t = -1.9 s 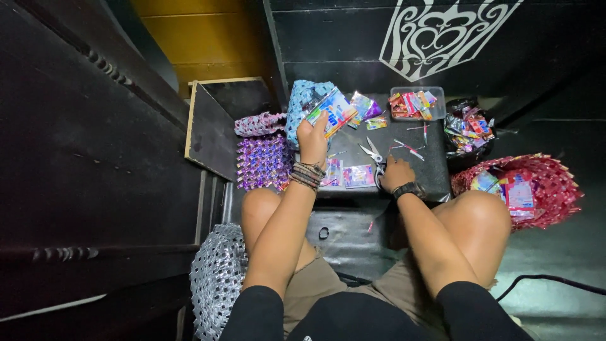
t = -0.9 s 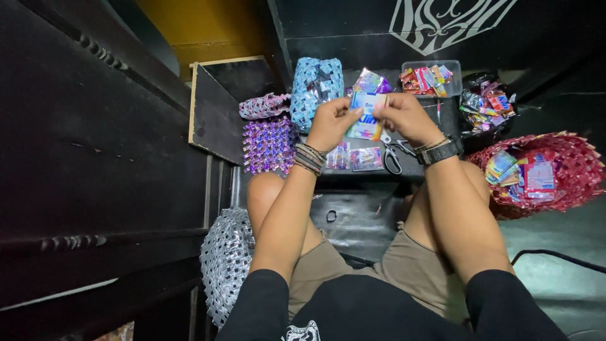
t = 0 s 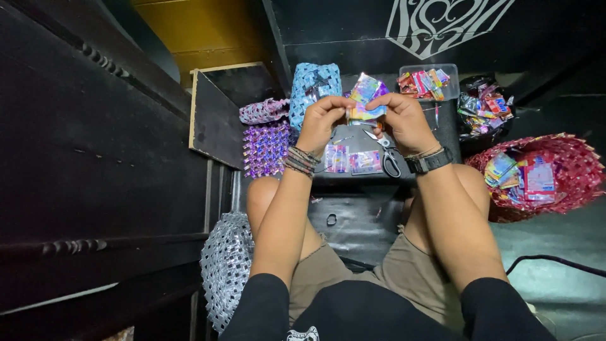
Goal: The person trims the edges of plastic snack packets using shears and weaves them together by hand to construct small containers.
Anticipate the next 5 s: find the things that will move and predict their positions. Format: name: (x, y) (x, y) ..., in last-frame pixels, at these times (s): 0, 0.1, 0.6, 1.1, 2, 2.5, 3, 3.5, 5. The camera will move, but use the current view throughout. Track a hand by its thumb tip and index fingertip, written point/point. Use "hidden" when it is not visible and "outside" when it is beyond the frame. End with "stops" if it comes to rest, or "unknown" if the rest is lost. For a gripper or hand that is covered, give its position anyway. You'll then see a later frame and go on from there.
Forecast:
colorful blue plastic packet: (366, 109) (368, 107) (368, 103) (371, 103) (367, 110) (362, 110) (368, 113) (372, 112) (377, 125)
left hand: (343, 110)/(353, 103) (348, 117)/(359, 96) (357, 105)/(356, 109) (361, 110)/(359, 110) (356, 107)/(357, 102) (358, 104)/(354, 103) (366, 109)/(360, 103) (362, 110)/(357, 106) (369, 128)/(369, 125)
right hand: (377, 110)/(370, 105) (380, 108)/(373, 101) (389, 101)/(376, 104) (376, 101)/(378, 106) (383, 97)/(376, 104) (369, 105)/(370, 105) (379, 102)/(378, 106) (388, 99)/(379, 105) (373, 110)/(381, 121)

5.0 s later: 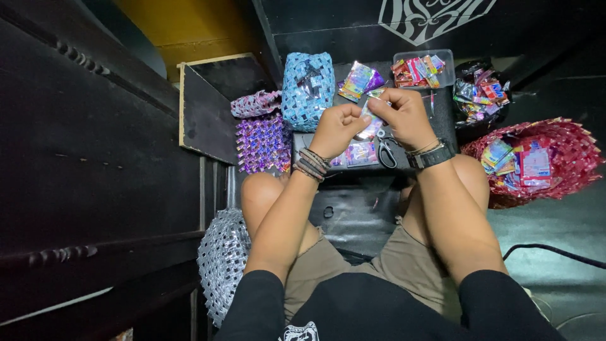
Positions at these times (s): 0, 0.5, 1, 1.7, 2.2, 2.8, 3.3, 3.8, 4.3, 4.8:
colorful blue plastic packet: (372, 117) (372, 123) (355, 101) (355, 103) (356, 100) (361, 110) (363, 114) (367, 115) (358, 107) (362, 113)
left hand: (364, 120)/(364, 117) (367, 124)/(365, 125) (351, 103)/(352, 108) (350, 100)/(349, 111) (356, 102)/(351, 111) (357, 100)/(355, 121) (361, 105)/(356, 124) (362, 107)/(357, 125) (351, 97)/(354, 112) (355, 100)/(358, 118)
right hand: (368, 103)/(376, 113) (366, 103)/(371, 107) (360, 106)/(369, 109) (365, 100)/(364, 106) (357, 112)/(363, 117) (364, 104)/(366, 99) (367, 100)/(370, 102) (369, 98)/(370, 109) (356, 107)/(367, 129) (363, 106)/(369, 119)

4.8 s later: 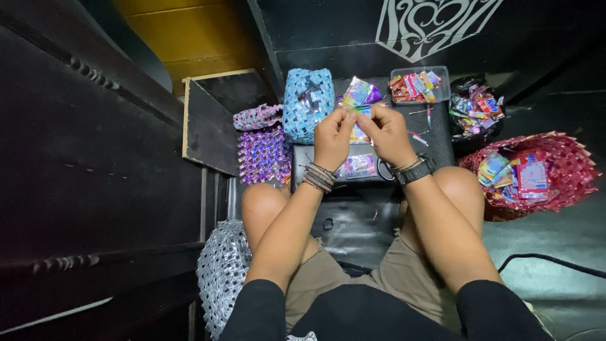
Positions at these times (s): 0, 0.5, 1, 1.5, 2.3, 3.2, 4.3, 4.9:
colorful blue plastic packet: (359, 124) (360, 127) (348, 116) (354, 114) (358, 119) (350, 122) (356, 106) (318, 92)
left hand: (353, 112)/(355, 129) (357, 117)/(355, 133) (341, 107)/(343, 122) (344, 106)/(346, 124) (358, 121)/(355, 123) (343, 112)/(344, 111) (343, 107)/(345, 111) (306, 97)/(304, 96)
right hand: (360, 117)/(367, 129) (361, 110)/(367, 127) (349, 121)/(357, 139) (352, 120)/(357, 132) (365, 111)/(364, 124) (354, 121)/(356, 111) (381, 107)/(379, 105) (389, 165)/(394, 149)

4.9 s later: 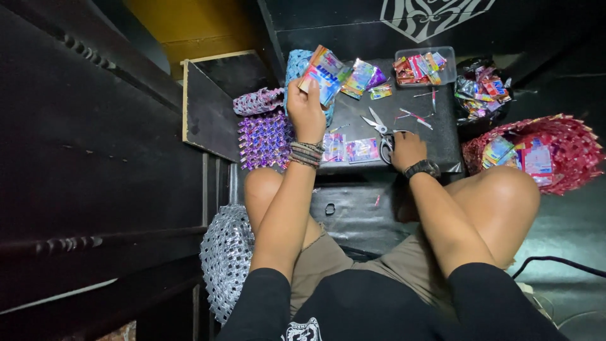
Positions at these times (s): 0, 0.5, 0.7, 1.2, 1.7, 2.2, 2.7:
colorful blue plastic packet: (324, 75) (331, 71) (335, 71) (320, 66) (344, 80) (356, 85) (358, 86)
black-handled shears: (383, 135) (387, 137) (388, 137) (400, 129) (386, 129) stops
left hand: (312, 80)/(310, 79) (322, 76)/(324, 92) (325, 77)/(329, 91) (307, 73)/(312, 88) (330, 81)/(335, 100) (343, 86)/(342, 106) (344, 87)/(342, 109)
right hand: (393, 152)/(398, 136) (391, 152)/(402, 135) (390, 148)/(400, 136) (390, 139)/(387, 118) (383, 146)/(378, 123) (384, 142)/(378, 120) (384, 140)/(378, 119)

